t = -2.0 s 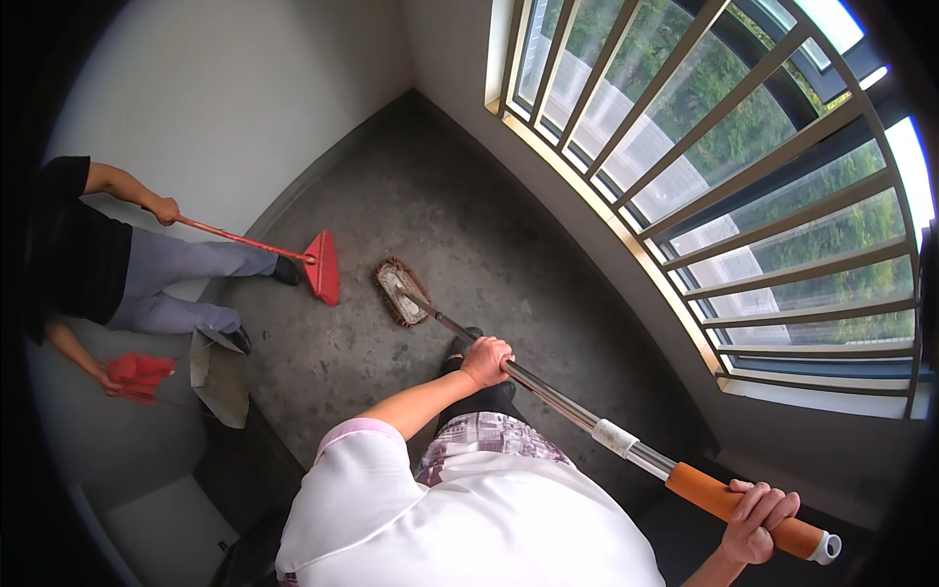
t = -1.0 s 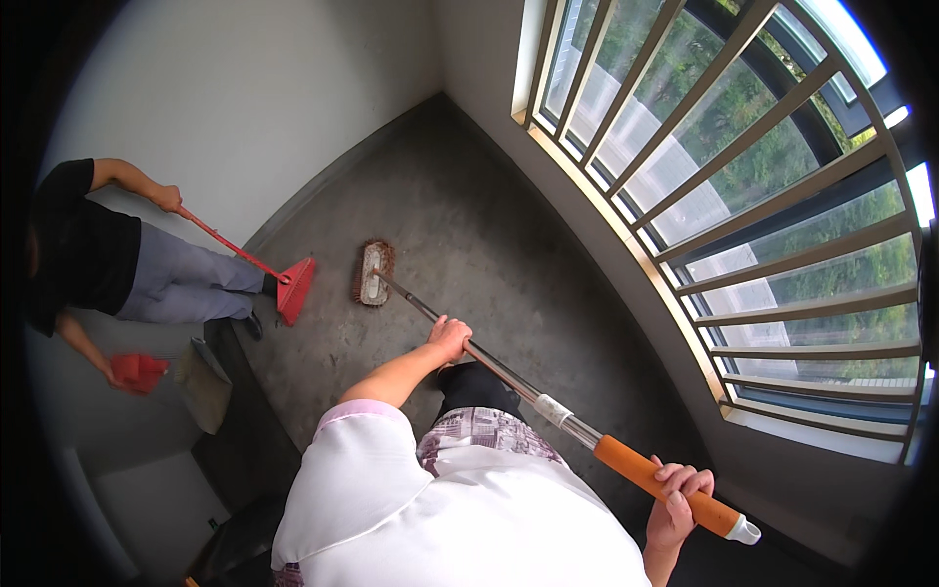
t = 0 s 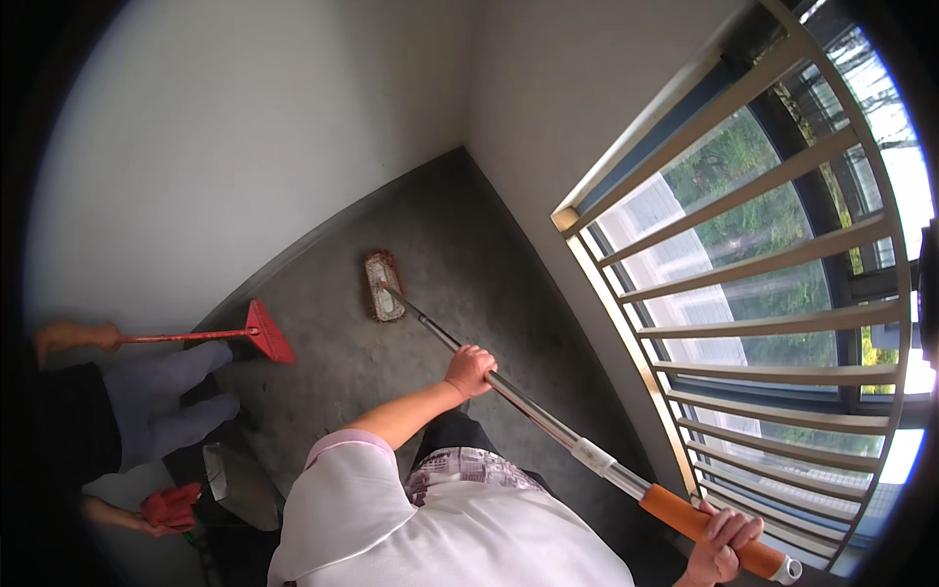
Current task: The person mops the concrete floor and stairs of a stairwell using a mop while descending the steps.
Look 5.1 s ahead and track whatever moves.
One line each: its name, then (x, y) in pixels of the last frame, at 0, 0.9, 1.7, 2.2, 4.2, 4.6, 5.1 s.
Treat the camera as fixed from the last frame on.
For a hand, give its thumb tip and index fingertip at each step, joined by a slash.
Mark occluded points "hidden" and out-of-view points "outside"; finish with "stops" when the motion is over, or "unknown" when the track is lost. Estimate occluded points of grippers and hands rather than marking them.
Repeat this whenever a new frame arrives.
flat mop with metal pole and orange grip: (528, 408) (582, 217) (551, 189) (347, 199) (214, 274) (234, 437) (177, 339)
left hand: (494, 371)/(488, 371) (561, 234)/(553, 233) (540, 216)/(538, 212) (376, 229)/(373, 229) (268, 302)/(265, 305) (321, 433)/(327, 440) (200, 368)/(195, 375)
right hand: (723, 549)/(736, 545) (764, 263)/(779, 278) (822, 180)/(820, 166) outside (167, 14)/(194, 4) (81, 333)/(82, 314) unknown

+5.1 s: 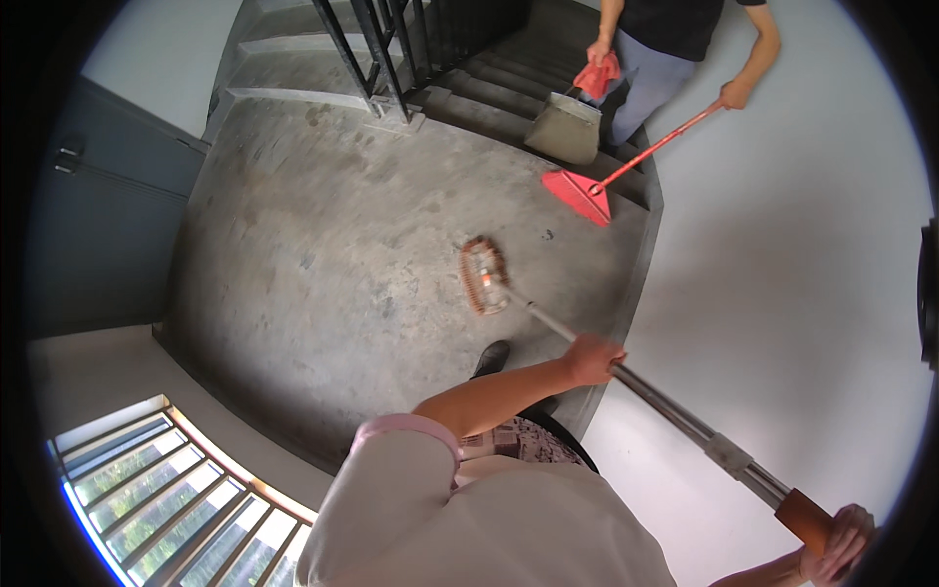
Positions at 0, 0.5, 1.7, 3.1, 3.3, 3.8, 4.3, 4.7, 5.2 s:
flat mop with metal pole and orange grip: (646, 392) (670, 365) (643, 364) (468, 228) (533, 239) (565, 308) (639, 375) (659, 388) (502, 500)
left hand: (607, 369)/(609, 361) (623, 348)/(624, 343) (617, 315)/(617, 311) (470, 220)/(467, 218) (539, 235)/(538, 233) (531, 276)/(528, 272) (605, 344)/(605, 339) (619, 363)/(617, 358) (457, 477)/(453, 472)

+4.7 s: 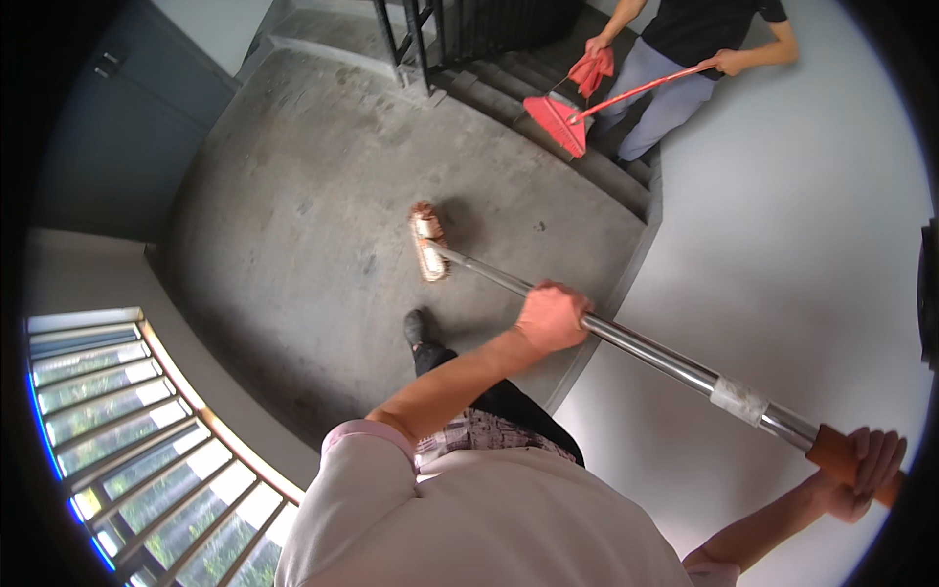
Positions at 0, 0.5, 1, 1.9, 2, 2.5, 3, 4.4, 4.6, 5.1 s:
flat mop with metal pole and orange grip: (616, 335) (423, 453) (622, 446) (694, 274) (696, 252) (731, 176) (757, 249) (761, 236) (760, 230) (784, 191)
left hand: (580, 321)/(578, 316) (392, 434)/(389, 428) (594, 406)/(601, 402) (631, 273)/(623, 273) (632, 267)/(624, 265) (691, 194)/(690, 194) (709, 278)/(708, 275) (705, 283)/(689, 274) (710, 258)/(701, 255) (750, 213)/(738, 209)
right hand: (863, 494)/(874, 481) (549, 526)/(574, 514) unknown

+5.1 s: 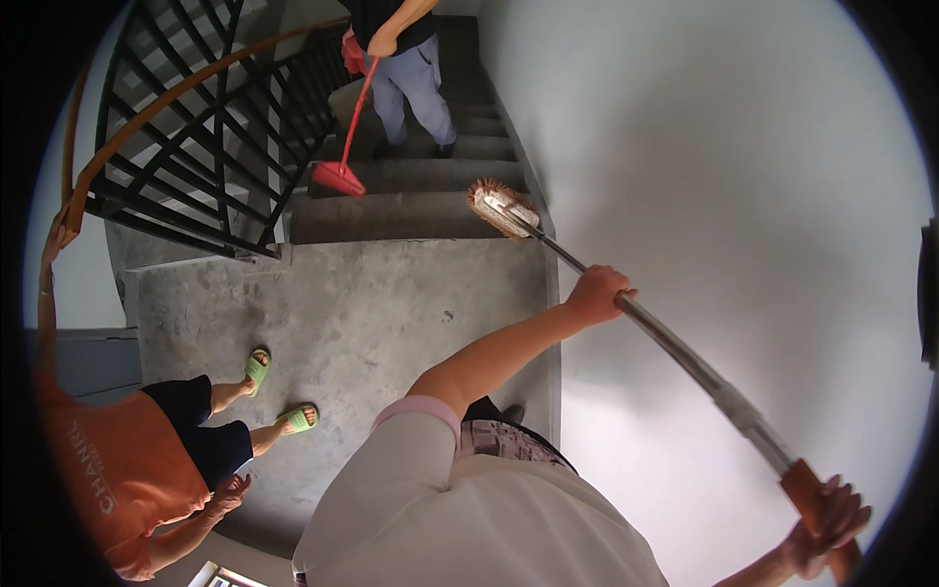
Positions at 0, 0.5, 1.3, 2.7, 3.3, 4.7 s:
flat mop with metal pole and orange grip: (660, 335) (632, 390) (669, 412) (652, 420) (654, 437) (668, 423)
left hand: (633, 292)/(618, 295) (601, 349)/(592, 352) (639, 362)/(629, 366) (616, 379)/(618, 379) (636, 397)/(633, 399) (635, 390)/(635, 390)
right hand: (820, 550)/(825, 547) (808, 564)/(818, 545) (820, 546)/(814, 545) (733, 574)/(746, 563) (727, 553)/(730, 555) (745, 533)/(769, 508)

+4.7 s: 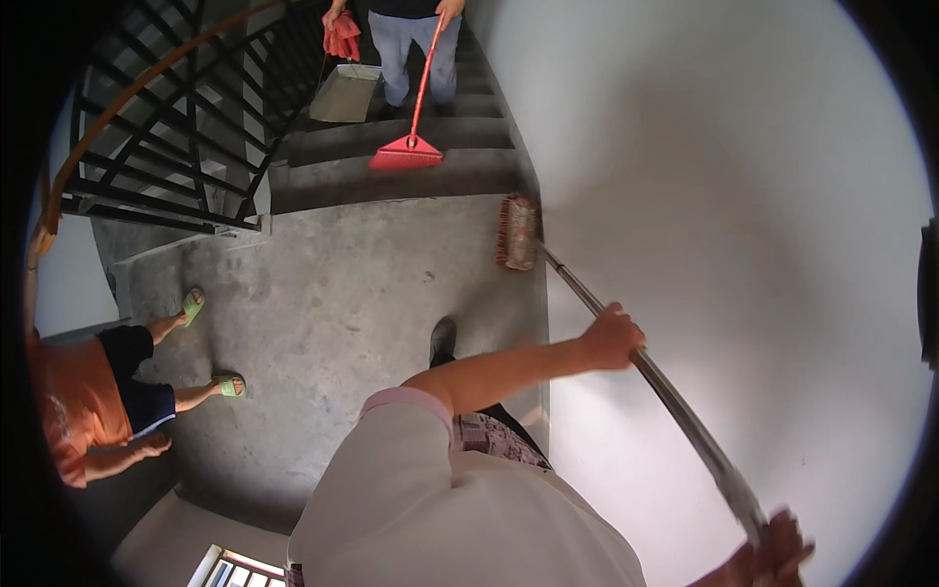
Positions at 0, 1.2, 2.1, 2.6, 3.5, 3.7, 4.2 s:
flat mop with metal pole and orange grip: (660, 387) (636, 421) (532, 579) outside (409, 544) (476, 496) (553, 358)
left hand: (622, 348)/(623, 348) (605, 377)/(604, 376) (486, 499)/(482, 502) (391, 526)/(383, 536) (386, 483)/(383, 491) (447, 431)/(445, 436) (514, 281)/(507, 286)
right hand: (750, 526)/(780, 498) outside outside outside outside outside (668, 512)/(689, 517)

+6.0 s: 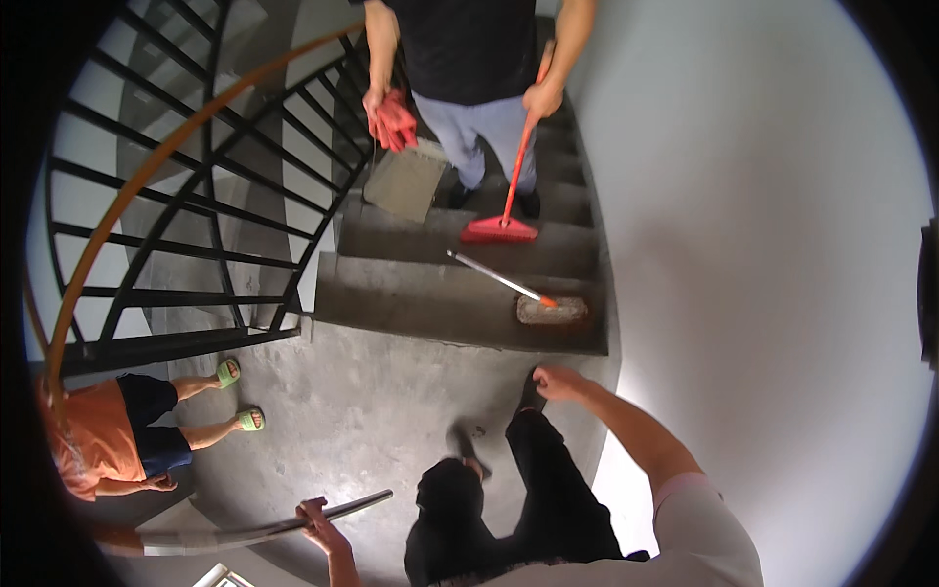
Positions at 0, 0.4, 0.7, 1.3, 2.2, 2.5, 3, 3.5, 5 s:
flat mop with metal pole and orange grip: (279, 527) (358, 434) (375, 384) (344, 445) outside outside outside outside outside
left hand: (306, 503)/(321, 508) (335, 442)/(336, 444) (340, 417)/(345, 423) (341, 459)/(344, 455) outside outside outside unknown
right hand: (539, 387)/(538, 380) (527, 305)/(529, 290) (529, 295)/(529, 291) (533, 342)/(526, 340) (424, 533)/(412, 538) (406, 585)/(413, 582) (478, 560)/(476, 576) (512, 536)/(506, 544) outside

